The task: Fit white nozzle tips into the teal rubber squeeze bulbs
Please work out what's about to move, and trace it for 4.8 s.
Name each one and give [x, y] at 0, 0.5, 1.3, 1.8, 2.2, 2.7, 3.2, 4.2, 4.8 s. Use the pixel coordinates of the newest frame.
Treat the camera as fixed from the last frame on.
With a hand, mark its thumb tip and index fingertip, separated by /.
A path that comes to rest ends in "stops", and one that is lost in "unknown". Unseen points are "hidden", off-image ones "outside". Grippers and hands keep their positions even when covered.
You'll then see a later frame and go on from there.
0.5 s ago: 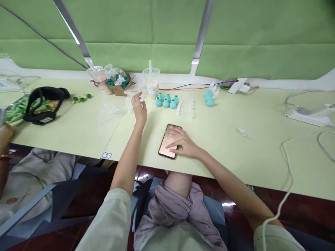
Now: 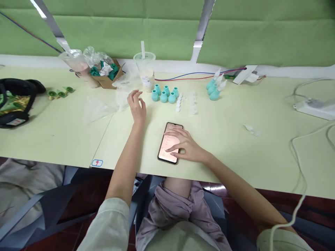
left hand: [141, 99]/[142, 92] [142, 99]/[144, 95] [142, 101]/[145, 96] stops
right hand: [170, 154]/[167, 153] [170, 153]/[166, 151] [182, 132]/[182, 121] [172, 136]/[169, 122] [183, 133]/[173, 126] [180, 141]/[170, 149] [188, 147]/[174, 154] [181, 161]/[176, 161] [181, 161]/[177, 162]

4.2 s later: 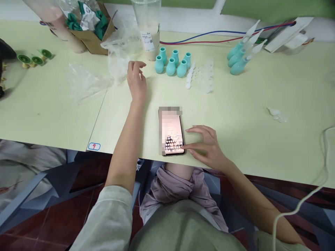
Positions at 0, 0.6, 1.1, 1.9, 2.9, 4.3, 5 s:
left hand: [146, 70]/[147, 67] [147, 69]/[147, 68] [149, 70]/[147, 69] [150, 71]/[148, 69] [154, 74]/[150, 67] [155, 76]/[152, 69] [154, 79]/[154, 69]
right hand: [189, 148]/[182, 148] [188, 148]/[183, 149] [188, 147]/[182, 148] [188, 147]/[181, 148] [188, 147]/[181, 148] [174, 145]/[169, 138] [191, 145]/[176, 143]

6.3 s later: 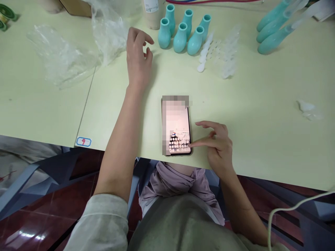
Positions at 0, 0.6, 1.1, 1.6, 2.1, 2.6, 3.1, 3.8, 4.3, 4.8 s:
left hand: [151, 51]/[156, 47] [153, 49]/[156, 49] [156, 48]/[157, 50] [154, 51]/[157, 53] [154, 52]/[157, 54] stops
right hand: [208, 140]/[189, 146] [192, 136]/[182, 133] [200, 144]/[191, 139] [184, 133]/[179, 124] [187, 136]/[178, 134] [174, 150]/[168, 141] [187, 145]/[178, 141] [200, 144]/[191, 141] [200, 143]/[190, 141] [200, 143]/[190, 144]

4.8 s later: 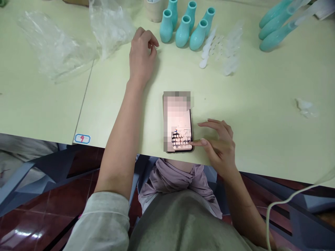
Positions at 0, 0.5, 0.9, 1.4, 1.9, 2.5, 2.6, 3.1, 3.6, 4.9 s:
left hand: [156, 47]/[160, 50] [157, 47]/[161, 49] [157, 47]/[161, 50] [154, 50]/[159, 49] [156, 49]/[159, 49] [154, 52]/[158, 48] [153, 52]/[158, 48] [149, 56]/[159, 49] [154, 52]/[158, 49] [156, 51]/[160, 51]
right hand: [202, 139]/[192, 141] [201, 140]/[191, 139] [199, 141]/[189, 138] [183, 143]/[178, 132] [200, 147]/[191, 144] [200, 149]/[185, 148] [200, 149]/[185, 148] [205, 145]/[186, 144] [206, 143]/[189, 140] [182, 132]/[173, 123]

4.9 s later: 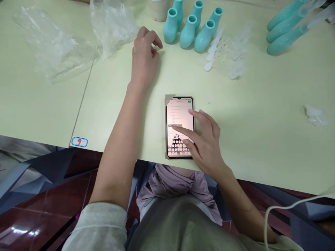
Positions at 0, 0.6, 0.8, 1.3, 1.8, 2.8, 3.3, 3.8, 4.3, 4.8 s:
left hand: [159, 52]/[164, 52] [159, 51]/[165, 48] [158, 53]/[163, 50] [160, 50]/[164, 50] [159, 51]/[164, 50] [152, 57]/[163, 50] [161, 48]/[164, 50] [162, 49]/[166, 50] [161, 50]/[167, 52] [157, 53]/[164, 52]
right hand: [184, 138]/[175, 128] [183, 139]/[175, 129] [183, 139]/[176, 129] [195, 142]/[182, 136] [205, 150]/[192, 144] [188, 152]/[180, 148] [195, 147]/[186, 141] [184, 150]/[177, 146] [186, 146]/[178, 142] [195, 148]/[188, 144]

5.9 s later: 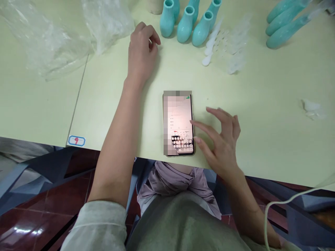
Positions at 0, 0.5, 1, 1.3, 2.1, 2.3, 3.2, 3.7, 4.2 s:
smartphone: [178, 124] [178, 124] [178, 124] [178, 124] [178, 124] [178, 124] [155, 104] stops
left hand: [153, 47]/[161, 48] [159, 40]/[161, 46] [156, 42]/[160, 47] [158, 42]/[157, 46] [158, 42]/[157, 48] [159, 40]/[157, 48] [136, 41]/[144, 37] [133, 44]/[142, 37] [134, 48]/[144, 38]
right hand: [194, 135]/[191, 123] [191, 113]/[189, 98] [197, 177]/[185, 169] [161, 188]/[161, 189] [195, 197]/[184, 191] [206, 190]/[196, 185] [157, 132]/[165, 98] [167, 136]/[160, 133] [165, 138]/[159, 136]

